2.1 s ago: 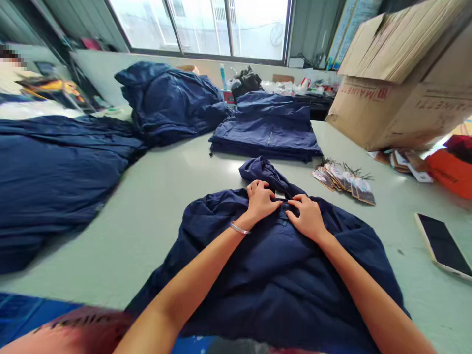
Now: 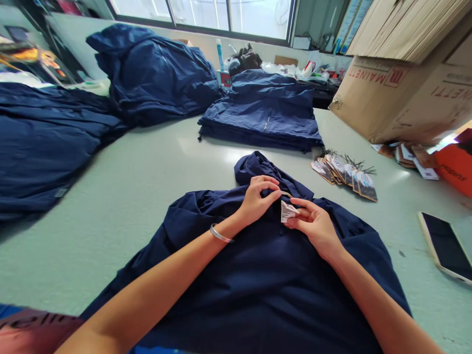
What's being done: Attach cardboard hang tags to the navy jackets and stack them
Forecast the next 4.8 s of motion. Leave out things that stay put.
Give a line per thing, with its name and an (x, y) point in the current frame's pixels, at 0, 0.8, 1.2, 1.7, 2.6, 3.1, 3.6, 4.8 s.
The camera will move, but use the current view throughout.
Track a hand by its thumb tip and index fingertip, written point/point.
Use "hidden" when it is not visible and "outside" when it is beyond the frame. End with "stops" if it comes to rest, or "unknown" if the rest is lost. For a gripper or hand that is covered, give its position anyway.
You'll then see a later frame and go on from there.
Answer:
navy hooded jacket: (267, 270) (265, 235) (261, 233) stops
forest-print cardboard hang tag set: (365, 187) (365, 187) (365, 187) (366, 188) (370, 192) (298, 216) (301, 234) (302, 245)
left hand: (281, 191)/(279, 194) (277, 159)/(279, 157) (340, 186)/(354, 182) (356, 201)/(360, 191) (350, 180)/(348, 182) (293, 198)/(294, 197) (301, 217)/(300, 218) (302, 223)/(299, 226)
right hand: (285, 222)/(289, 202) (313, 174)/(314, 166) (368, 182)/(370, 184) unknown

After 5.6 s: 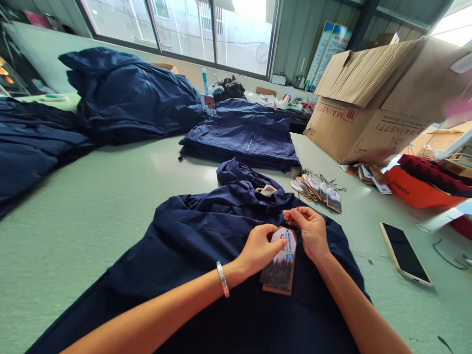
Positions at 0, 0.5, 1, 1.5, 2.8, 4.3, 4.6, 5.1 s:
navy hooded jacket: (240, 267) (240, 267) (240, 271) (242, 280) (239, 281) (233, 283) stops
forest-print cardboard hang tag set: (280, 262) (285, 264) (283, 235) (280, 251) (275, 250) (268, 221) stops
left hand: (286, 242)/(284, 243) (288, 237)/(287, 243) (253, 180)/(259, 179) (254, 200)/(256, 201) (260, 201)/(261, 203) (265, 183)/(268, 185) (266, 185)/(269, 186) (269, 187)/(273, 186)
right hand: (290, 209)/(293, 213) (292, 208)/(291, 209) (276, 187)/(280, 190) (261, 204)/(266, 208) (258, 203)/(268, 207) (266, 188)/(267, 189) stops

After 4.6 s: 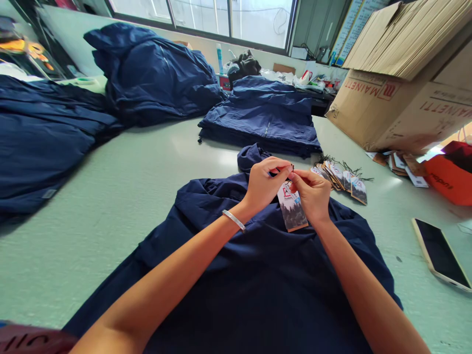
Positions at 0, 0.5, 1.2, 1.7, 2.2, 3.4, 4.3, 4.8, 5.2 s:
forest-print cardboard hang tag set: (292, 206) (293, 207) (293, 208) (292, 208) (292, 207) (294, 207) (294, 209) (291, 206) (270, 210)
left hand: (290, 169)/(294, 170) (294, 171)/(298, 170) (293, 171)/(296, 173) (293, 171)/(297, 174) (290, 175)/(293, 175) (291, 185)/(292, 176) (290, 183)/(292, 183) (288, 180)/(287, 180) (281, 183)/(281, 184)
right hand: (290, 173)/(289, 173) (290, 173)/(289, 175) (295, 171)/(293, 169) (295, 171)/(294, 168) (299, 168)/(298, 168) (306, 163)/(304, 164) (317, 159)/(319, 162) (308, 170)/(309, 173) (302, 179)/(302, 179)

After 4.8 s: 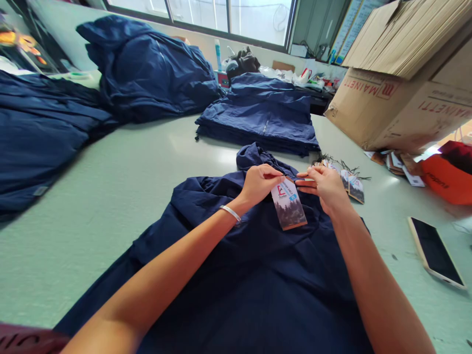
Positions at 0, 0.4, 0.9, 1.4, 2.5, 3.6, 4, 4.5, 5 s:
forest-print cardboard hang tag set: (288, 205) (267, 208) (268, 213) (268, 214) (269, 212) (278, 214) stops
left hand: (285, 178)/(285, 178) (279, 181)/(278, 182) (269, 186)/(276, 190) (271, 186)/(278, 190) (278, 184)/(281, 184) (285, 187)/(284, 187) (285, 187)/(283, 189) (281, 188)/(282, 189) (280, 188)/(282, 189)
right hand: (305, 169)/(306, 171) (300, 178)/(299, 178) (300, 178)/(303, 179) (290, 191)/(284, 191) (295, 184)/(291, 185) (286, 185)/(277, 182) stops

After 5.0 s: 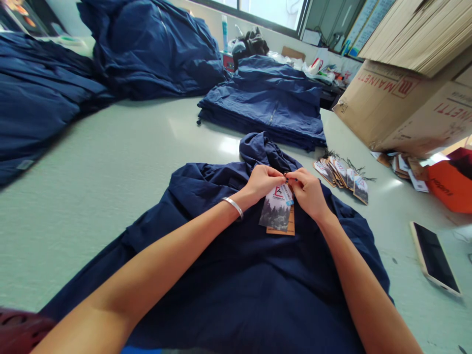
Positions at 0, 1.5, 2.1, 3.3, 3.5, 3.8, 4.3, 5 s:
left hand: (286, 182)/(287, 184) (287, 179)/(286, 180) (289, 180)/(287, 182) (284, 176)/(285, 178) (284, 175)/(285, 172) (285, 174)/(288, 176) stops
right hand: (290, 180)/(282, 178) (291, 178)/(289, 181) (288, 178)/(287, 178) (288, 179)/(286, 180) (289, 179)/(287, 180) (288, 178)/(287, 179) (287, 178)/(286, 180) (281, 189)/(283, 192)

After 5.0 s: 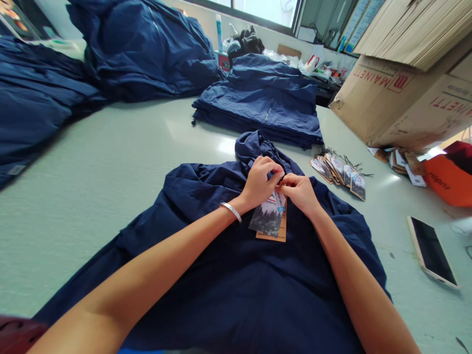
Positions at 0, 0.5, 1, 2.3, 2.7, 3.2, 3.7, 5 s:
navy hooded jacket: (249, 254) (248, 255) (252, 255) (254, 258) stops
left hand: (280, 172)/(282, 177) (281, 172)/(283, 176) (281, 173)/(281, 180) (282, 177)/(282, 182) (282, 178)/(281, 182) (279, 178)/(276, 184) (279, 179)/(276, 185) (287, 181)/(287, 180)
right hand: (276, 187)/(279, 191) (275, 185)/(278, 179) (280, 178)/(282, 176) (287, 177)/(286, 172) (286, 176)/(285, 177) (289, 176)/(290, 183) (292, 174)/(292, 185) (290, 179)/(287, 184)

